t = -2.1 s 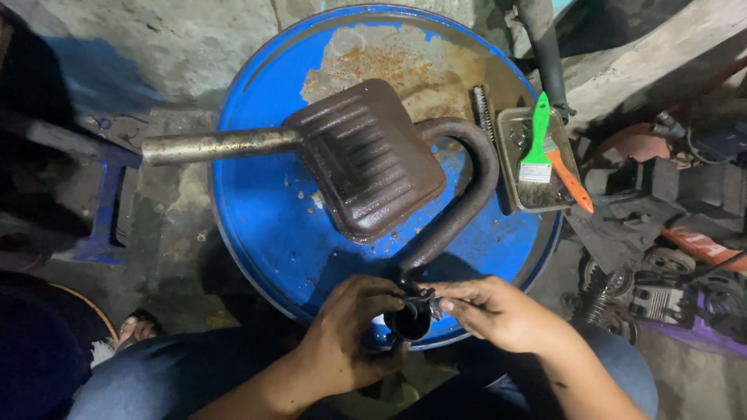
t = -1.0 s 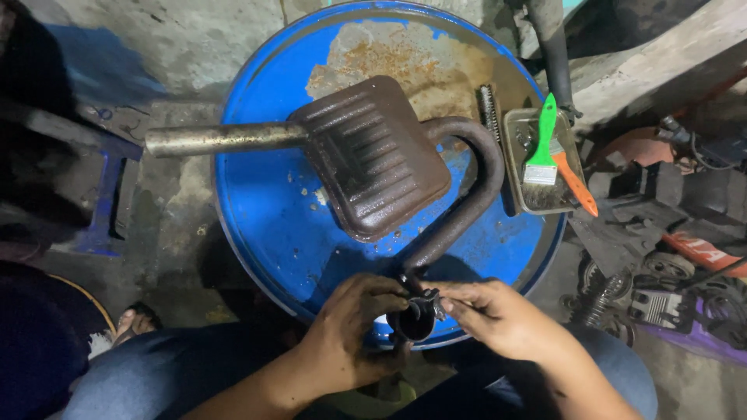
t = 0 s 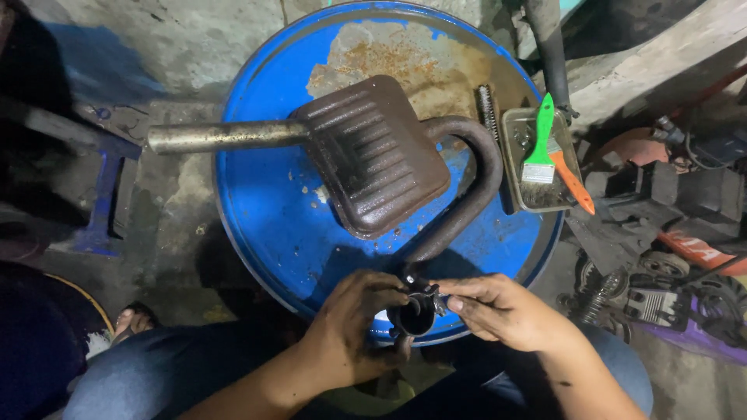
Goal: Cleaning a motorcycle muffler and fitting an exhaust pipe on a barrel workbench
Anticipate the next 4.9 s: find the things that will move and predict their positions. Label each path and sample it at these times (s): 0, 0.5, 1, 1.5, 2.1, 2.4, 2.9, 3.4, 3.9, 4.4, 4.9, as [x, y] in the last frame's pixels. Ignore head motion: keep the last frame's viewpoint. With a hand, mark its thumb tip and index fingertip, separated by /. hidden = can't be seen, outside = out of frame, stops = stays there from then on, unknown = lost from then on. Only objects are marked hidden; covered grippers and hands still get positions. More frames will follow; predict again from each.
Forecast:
right hand: [454, 304]/[425, 289] [442, 304]/[416, 288] [444, 306]/[420, 286] [442, 303]/[416, 284] [441, 302]/[417, 284] [444, 304]/[419, 288] [443, 303]/[418, 283] [439, 298]/[414, 280] [443, 304]/[418, 290] [446, 304]/[419, 289] [441, 301]/[415, 278]

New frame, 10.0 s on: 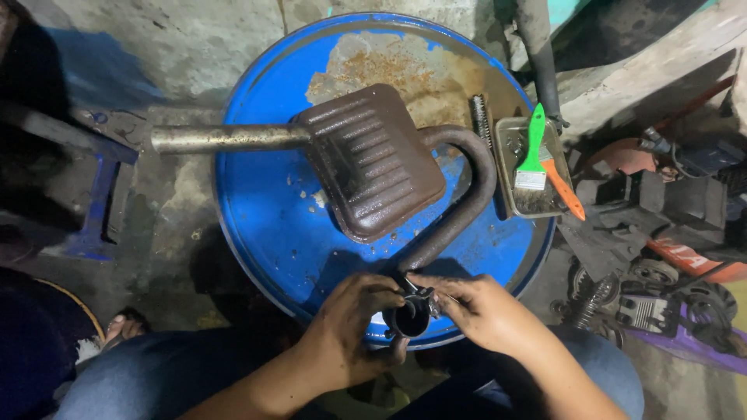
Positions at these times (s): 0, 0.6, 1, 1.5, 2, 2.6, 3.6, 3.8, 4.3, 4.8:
small black-handled wire brush: [416, 283] [417, 284] [420, 280] [446, 253] [446, 255] [434, 263] [448, 249] [426, 272] [461, 231] [467, 234]
right hand: [436, 299]/[409, 279] [437, 298]/[411, 278] [436, 297]/[413, 274] [464, 273]/[445, 240] [462, 278]/[443, 241] [450, 290]/[427, 258] [464, 281]/[442, 243] [445, 293]/[419, 267] [467, 256]/[459, 220] [478, 256]/[467, 224]

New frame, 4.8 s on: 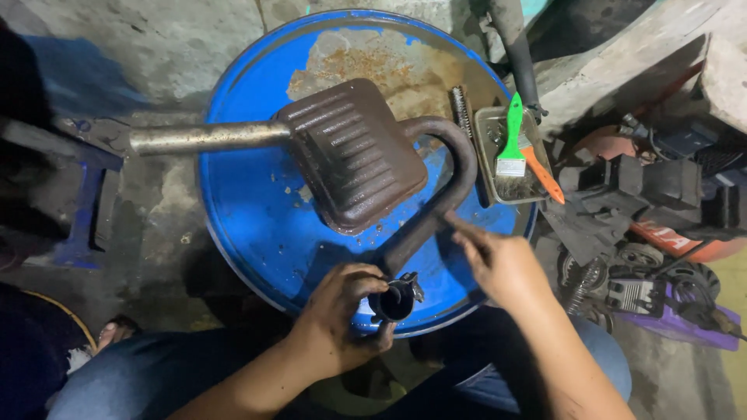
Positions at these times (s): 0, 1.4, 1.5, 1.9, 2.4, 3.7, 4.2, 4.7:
rusty muffler with curved pipe: [353, 159] [355, 158] [354, 157] [354, 161] [358, 161] [367, 167] [369, 161] [363, 162]
small black-handled wire brush: [451, 224] [422, 257] [445, 230] [422, 248] [438, 219] [453, 232] [469, 219] [459, 226]
left hand: [393, 324]/[384, 286] [393, 323]/[383, 286] [393, 322]/[383, 288] [390, 322]/[384, 287] [391, 321]/[385, 286] [400, 327]/[386, 290] [402, 344]/[390, 280] [393, 335]/[390, 280]
right hand: [463, 245]/[451, 214] [438, 270]/[415, 257] [464, 245]/[445, 229] [438, 262]/[421, 248] [453, 243]/[451, 222] [451, 249]/[448, 223] [464, 232]/[463, 208] [471, 236]/[461, 226]

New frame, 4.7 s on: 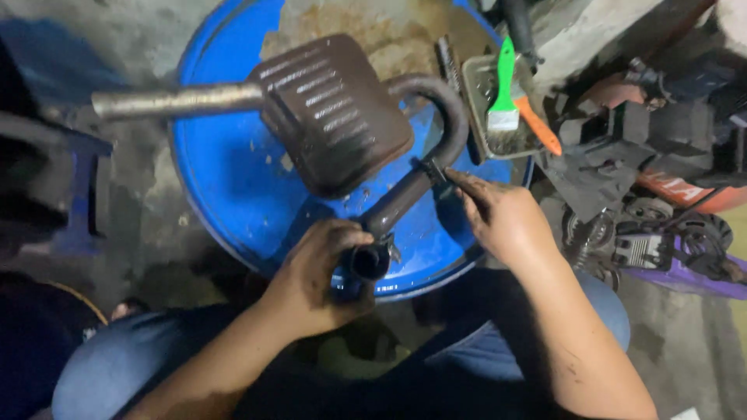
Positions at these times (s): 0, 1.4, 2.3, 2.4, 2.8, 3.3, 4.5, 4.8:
small black-handled wire brush: [446, 182] [395, 229] [437, 176] [399, 210] [461, 164] [457, 161] [461, 160] [396, 226]
left hand: [379, 295]/[371, 240] [376, 283]/[371, 237] stops
right hand: [459, 192]/[448, 183] [406, 242]/[392, 232] [448, 205]/[441, 183] [414, 234]/[402, 221] [465, 193]/[465, 170] [458, 179]/[454, 161] [471, 182]/[459, 160] [410, 236]/[392, 225]

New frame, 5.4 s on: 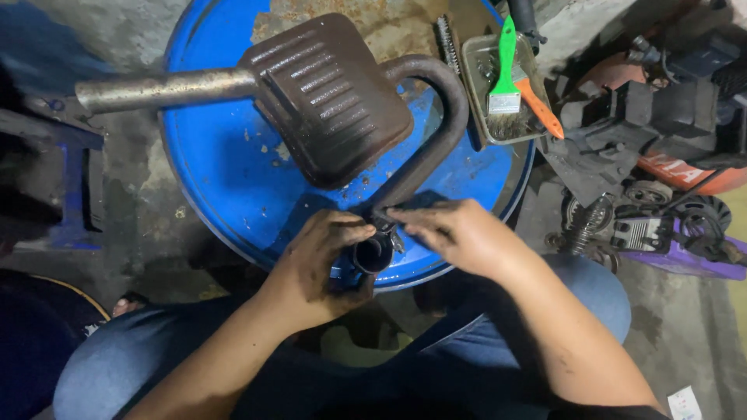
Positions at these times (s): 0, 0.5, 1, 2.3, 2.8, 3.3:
small black-handled wire brush: [393, 218] [399, 210] [451, 149] [440, 163] [438, 162] [445, 148]
right hand: [408, 229]/[392, 220] [418, 221]/[401, 217] [468, 187]/[452, 143] [459, 188]/[448, 172] [452, 186]/[444, 172] [467, 181]/[447, 150]

